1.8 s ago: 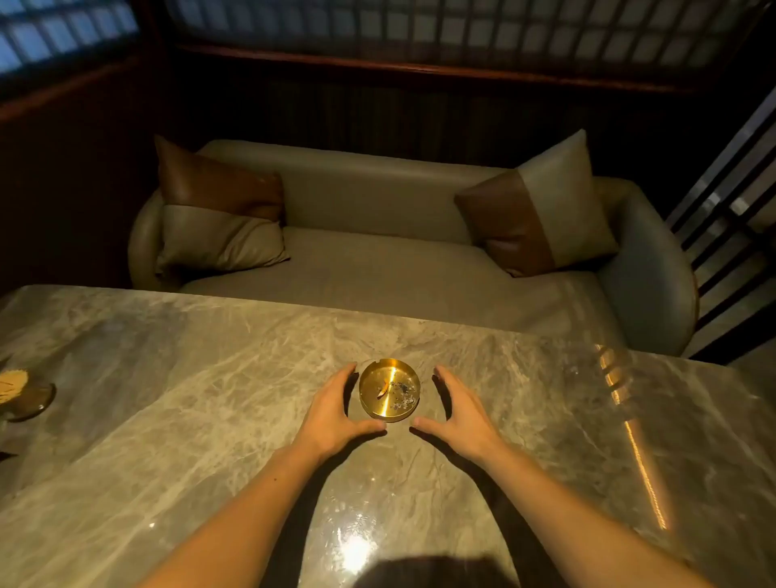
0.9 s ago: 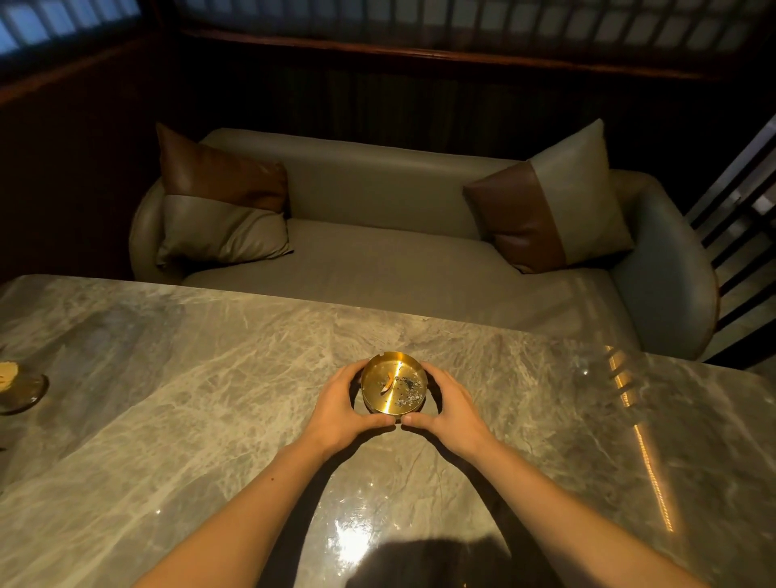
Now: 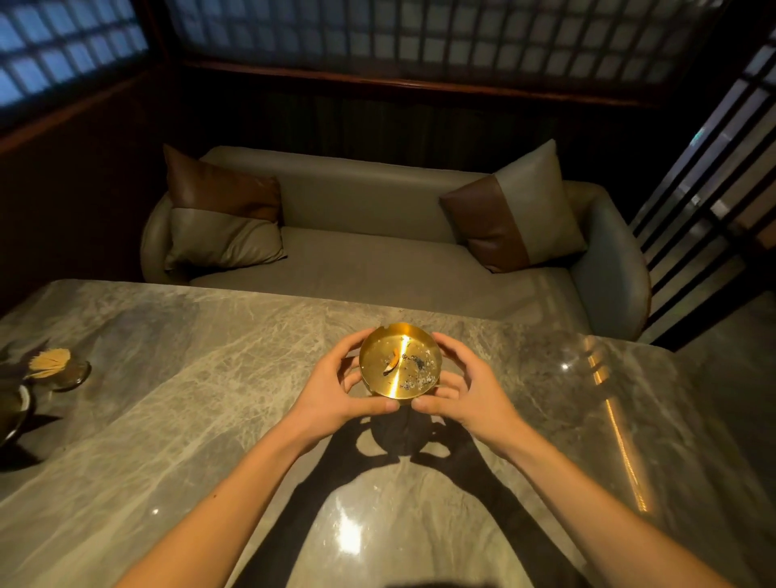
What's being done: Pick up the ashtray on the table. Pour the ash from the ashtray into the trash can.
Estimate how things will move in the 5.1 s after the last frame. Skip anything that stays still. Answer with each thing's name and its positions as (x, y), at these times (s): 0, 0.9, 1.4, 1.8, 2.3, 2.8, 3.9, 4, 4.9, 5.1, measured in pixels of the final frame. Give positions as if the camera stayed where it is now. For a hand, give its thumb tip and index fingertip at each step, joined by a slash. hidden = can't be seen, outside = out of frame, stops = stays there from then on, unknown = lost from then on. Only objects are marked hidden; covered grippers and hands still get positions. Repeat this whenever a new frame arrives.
round brass ashtray: (400, 361) (542, 491) outside outside outside outside outside outside outside outside
left hand: (392, 413)/(378, 336) outside/(508, 420) outside/(753, 453) outside outside outside outside outside outside outside
right hand: (413, 409)/(426, 338) (564, 577)/(585, 442) outside outside outside outside outside outside outside/(741, 585) outside

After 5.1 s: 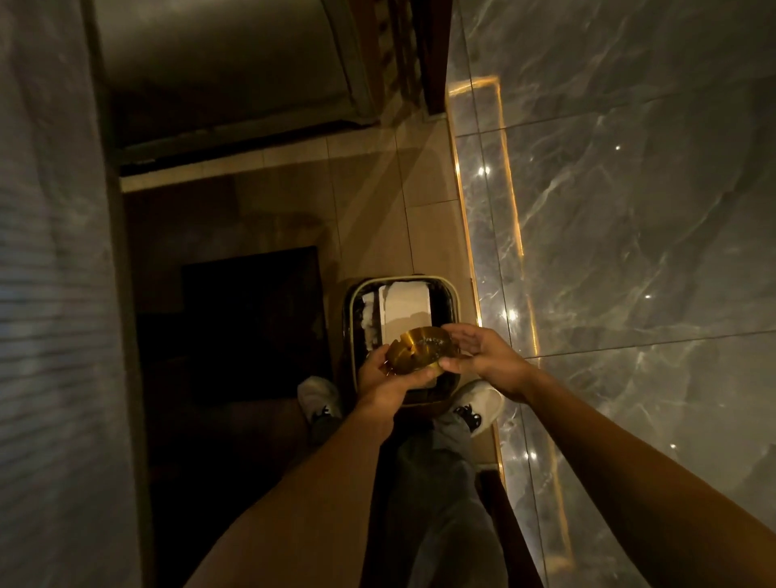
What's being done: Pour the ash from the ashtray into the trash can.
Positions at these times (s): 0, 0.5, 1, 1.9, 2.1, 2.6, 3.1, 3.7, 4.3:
round brass ashtray: (421, 350) (411, 338) stops
left hand: (437, 372)/(405, 346) (416, 351)/(405, 338) (412, 337)/(405, 337) (396, 324)/(395, 332) (399, 326)/(388, 323) (427, 362)/(387, 312) (420, 362)/(402, 309) (417, 365)/(394, 310) (423, 360)/(396, 310)
right hand: (443, 367)/(439, 333) (426, 345)/(424, 331) (418, 331)/(421, 332) (416, 318)/(421, 340) (417, 315)/(424, 342) (425, 308)/(430, 334) (430, 310)/(434, 337) (438, 334)/(435, 321) (446, 361)/(418, 330)

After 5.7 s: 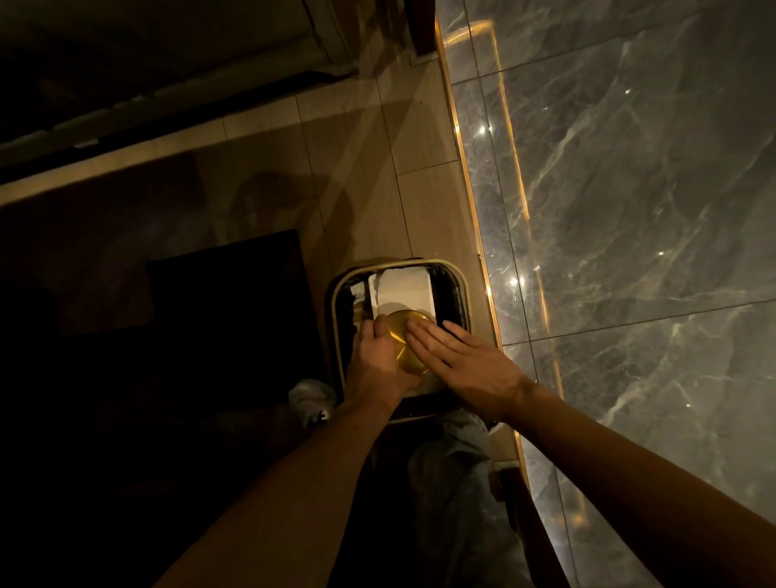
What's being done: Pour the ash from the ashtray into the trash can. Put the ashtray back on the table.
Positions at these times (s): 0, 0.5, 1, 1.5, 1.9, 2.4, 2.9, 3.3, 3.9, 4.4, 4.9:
round brass ashtray: (407, 341) (410, 341) (411, 340) (409, 340) (419, 337) (433, 336) (448, 334) (460, 343) hidden hidden hidden
left hand: (424, 374)/(384, 314) (425, 372)/(386, 314) (427, 373)/(387, 314) (429, 373)/(390, 316) (440, 370)/(392, 315) (429, 303)/(425, 322) (406, 299)/(412, 282) (488, 448)/(432, 290) unknown
right hand: (448, 368)/(411, 331) (454, 382)/(414, 330) (446, 373)/(410, 330) (444, 370)/(411, 327) (445, 365)/(435, 307) (471, 320)/(452, 316) (500, 299)/(482, 321) (544, 311)/(512, 290) unknown

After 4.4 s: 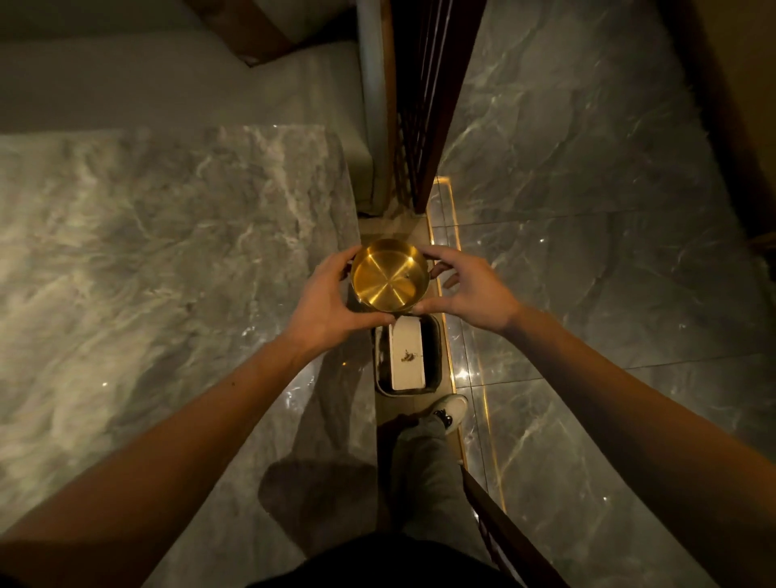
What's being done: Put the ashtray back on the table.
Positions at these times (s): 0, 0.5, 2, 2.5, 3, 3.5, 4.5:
round brass ashtray: (389, 276) (272, 288) outside outside outside outside outside
left hand: (392, 321)/(365, 250) (279, 341)/(245, 258) outside outside outside outside outside
right hand: (413, 312)/(415, 249) (298, 326)/(299, 250) outside outside outside outside outside

